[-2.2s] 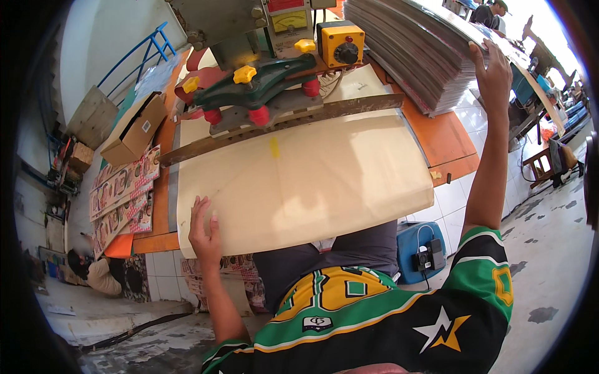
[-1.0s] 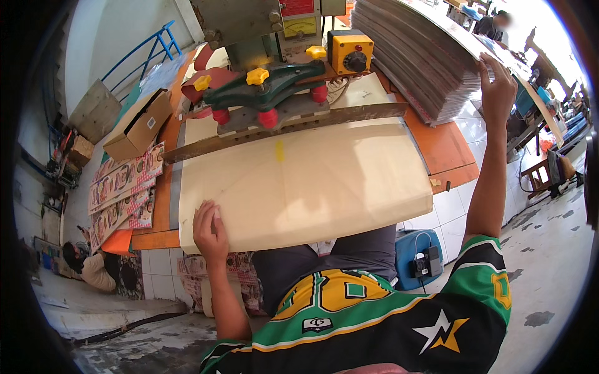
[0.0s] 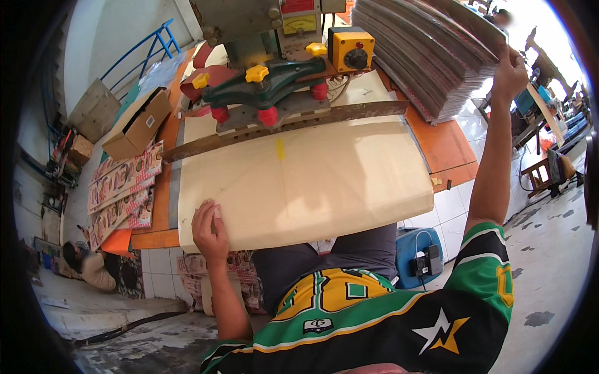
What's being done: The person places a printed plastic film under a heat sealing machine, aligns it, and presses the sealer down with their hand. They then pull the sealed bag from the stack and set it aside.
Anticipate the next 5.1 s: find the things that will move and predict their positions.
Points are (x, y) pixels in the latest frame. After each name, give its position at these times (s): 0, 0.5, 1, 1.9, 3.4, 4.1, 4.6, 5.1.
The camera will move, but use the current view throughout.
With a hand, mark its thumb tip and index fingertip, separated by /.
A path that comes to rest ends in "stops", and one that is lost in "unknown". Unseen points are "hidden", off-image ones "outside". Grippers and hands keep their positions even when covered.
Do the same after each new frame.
printed plastic film strip: (465, 18) (472, 37) (464, 35) (492, 65) (317, 173) (298, 197) (308, 200) (309, 202)
left hand: (215, 214)/(216, 207) (216, 214)/(216, 206) (214, 214)/(215, 207) (214, 213)/(215, 206) (198, 203)/(196, 193) (163, 207)/(169, 202) (169, 203)/(179, 203) (172, 207)/(179, 206)
right hand: (503, 42)/(505, 45) (515, 75)/(511, 71) (497, 59)/(491, 64) (516, 130)/(512, 119) (428, 147)/(417, 133) (406, 146)/(396, 144) (415, 144)/(406, 140) (413, 149)/(405, 144)

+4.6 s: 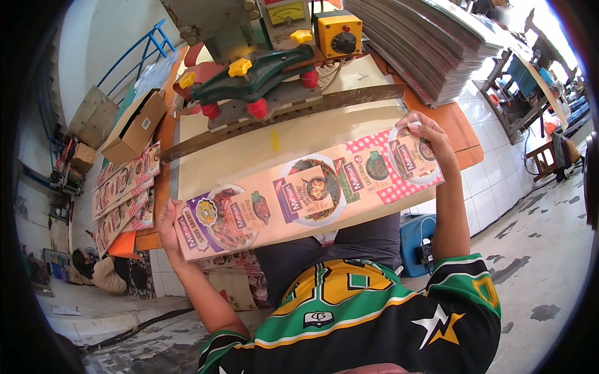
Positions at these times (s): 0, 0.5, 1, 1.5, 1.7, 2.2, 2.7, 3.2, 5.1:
printed plastic film strip: (305, 192) (307, 194) (302, 186) (294, 163) (292, 152) (288, 145) stops
left hand: (168, 204)/(178, 203) (172, 207)/(179, 206) (179, 220)/(177, 213) (190, 196)/(186, 183) (191, 182)/(193, 174) (190, 171)/(190, 168) stops
right hand: (414, 128)/(404, 125) (413, 134)/(403, 129) (414, 149)/(410, 146) (388, 131)/(390, 122) (381, 120)/(381, 113) (377, 114)/(382, 114) stops

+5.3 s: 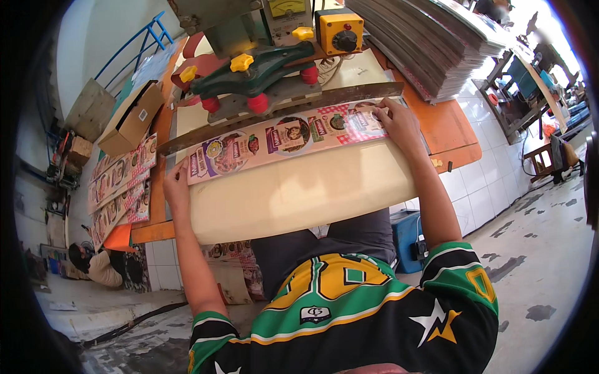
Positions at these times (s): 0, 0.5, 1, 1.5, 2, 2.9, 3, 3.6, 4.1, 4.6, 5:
left hand: (186, 161)/(185, 159) (185, 161)/(184, 160) (188, 161)/(187, 160) (189, 161)/(187, 160) (189, 166)/(187, 162) (201, 186)/(194, 172) stops
right hand: (376, 110)/(381, 109) (376, 110)/(381, 109) (379, 110)/(383, 109) (380, 109)/(383, 109) (381, 110)/(382, 109) (388, 125)/(387, 120) stops

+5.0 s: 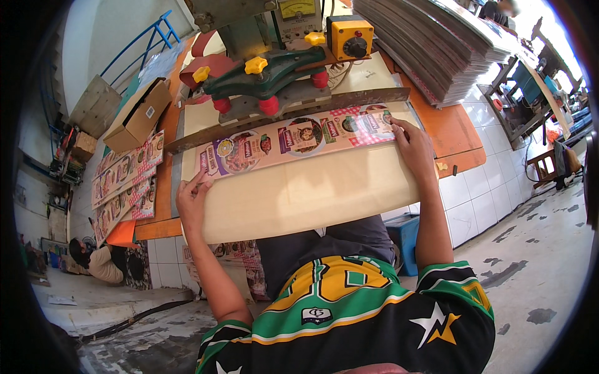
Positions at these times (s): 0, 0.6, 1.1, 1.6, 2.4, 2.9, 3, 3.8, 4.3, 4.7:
left hand: (210, 184)/(202, 169) (210, 184)/(202, 169) (209, 184)/(201, 169) (209, 184)/(201, 169) (200, 165)/(197, 155) (200, 160)/(197, 151) (199, 161)/(198, 149) (199, 161)/(198, 150) (196, 160)/(188, 147) (194, 159)/(186, 145)
right hand: (396, 128)/(394, 121) (396, 127)/(394, 121) (395, 127)/(394, 121) (396, 128)/(394, 121) (388, 118)/(388, 110) (387, 115)/(385, 109) (387, 115)/(385, 110) (387, 115)/(385, 110) (389, 115)/(388, 103) (391, 115)/(389, 101)

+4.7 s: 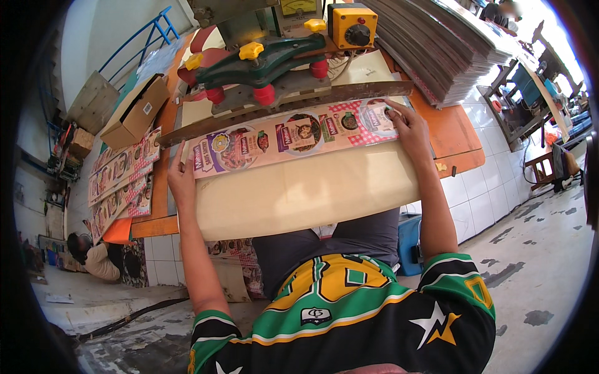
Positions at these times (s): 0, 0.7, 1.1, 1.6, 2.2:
left hand: (191, 155)/(183, 141) (192, 156)/(182, 142) (183, 160)/(171, 147) (173, 163)/(160, 154) (170, 163)/(173, 162)
right hand: (391, 114)/(389, 100) (402, 112)/(400, 98) (413, 116)/(401, 109) stops

